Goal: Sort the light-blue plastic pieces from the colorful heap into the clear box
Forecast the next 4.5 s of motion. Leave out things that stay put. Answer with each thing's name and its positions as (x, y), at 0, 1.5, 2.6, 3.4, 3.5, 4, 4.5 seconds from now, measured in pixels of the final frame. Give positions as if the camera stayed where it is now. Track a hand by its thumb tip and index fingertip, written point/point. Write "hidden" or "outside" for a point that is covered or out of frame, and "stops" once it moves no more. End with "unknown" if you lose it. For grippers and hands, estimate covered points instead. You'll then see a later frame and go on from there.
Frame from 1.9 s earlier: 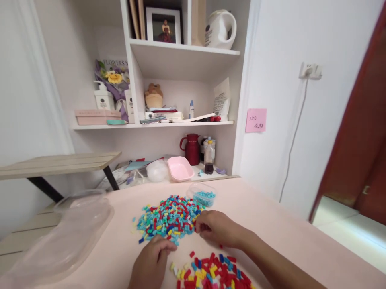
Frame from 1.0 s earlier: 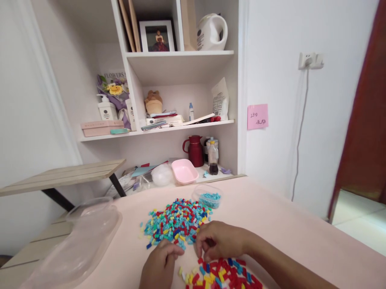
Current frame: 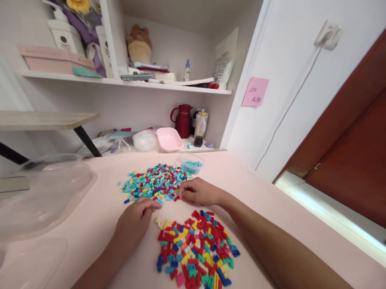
red plastic brick: hidden (183, 210) (183, 210) (180, 212) (179, 213) (169, 217) (169, 217)
right hand: (186, 196)/(180, 201) (196, 185)/(190, 187) (192, 205)/(195, 207) (184, 211)/(187, 211) (183, 213)/(186, 213) (178, 210)/(175, 211) (178, 201)/(171, 203)

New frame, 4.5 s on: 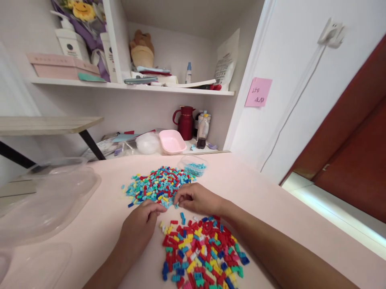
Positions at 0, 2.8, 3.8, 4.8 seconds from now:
right hand: (183, 205)/(175, 207) (196, 179)/(192, 180) (184, 205)/(176, 199) (187, 198)/(178, 201)

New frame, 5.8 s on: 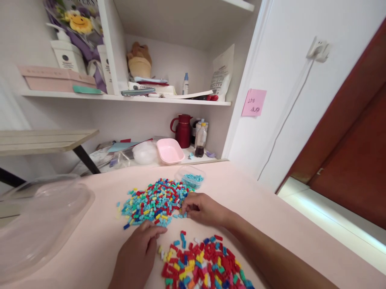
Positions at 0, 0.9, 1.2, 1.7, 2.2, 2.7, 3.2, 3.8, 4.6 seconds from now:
small light-blue plastic piece: hidden (186, 206) (202, 172) hidden hidden hidden hidden hidden hidden
right hand: (191, 214)/(182, 215) (187, 206)/(189, 208) (204, 174)/(203, 176) (200, 181)/(195, 183) (200, 205)/(198, 202) (196, 205)/(195, 205) (197, 197)/(197, 198) (207, 174)/(205, 176) (190, 219)/(187, 215)

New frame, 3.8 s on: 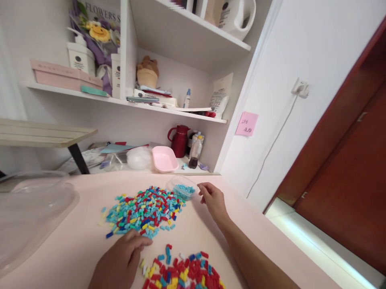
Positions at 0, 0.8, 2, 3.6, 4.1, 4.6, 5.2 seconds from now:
small light-blue plastic piece: hidden (174, 226) (192, 183) hidden hidden hidden hidden
right hand: (200, 186)/(198, 188) (178, 231)/(175, 227) (194, 186)/(193, 187) (188, 186)/(184, 187) (188, 186)/(187, 186) (196, 190)/(190, 185) (191, 215)/(183, 210)

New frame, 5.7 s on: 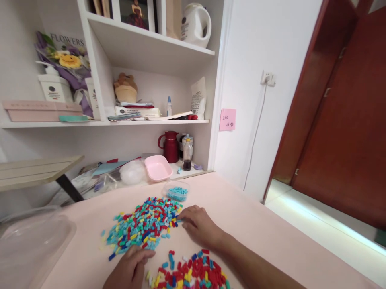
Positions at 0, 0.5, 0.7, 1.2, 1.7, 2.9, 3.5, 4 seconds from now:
small light-blue plastic piece: (179, 221) (182, 222) (185, 223) (183, 228) (181, 234) stops
right hand: (187, 225)/(176, 218) (187, 226)/(176, 222) (191, 228)/(180, 221) (192, 227)/(179, 225) (191, 222)/(182, 219) (194, 233)/(190, 233) (189, 230)/(184, 230) (188, 229)/(184, 230)

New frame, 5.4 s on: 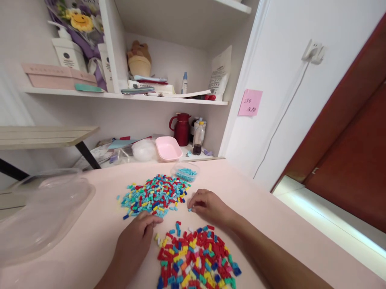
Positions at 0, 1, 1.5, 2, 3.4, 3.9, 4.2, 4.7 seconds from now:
small light-blue plastic piece: (190, 210) (191, 212) (190, 209) (188, 162) hidden hidden hidden hidden
left hand: (150, 225)/(161, 224) (129, 218)/(137, 213) (142, 220)/(152, 222) stops
right hand: (195, 210)/(189, 210) (196, 210)/(191, 211) (192, 207)/(191, 208) (193, 165)/(191, 165) (181, 211)/(173, 209) stops

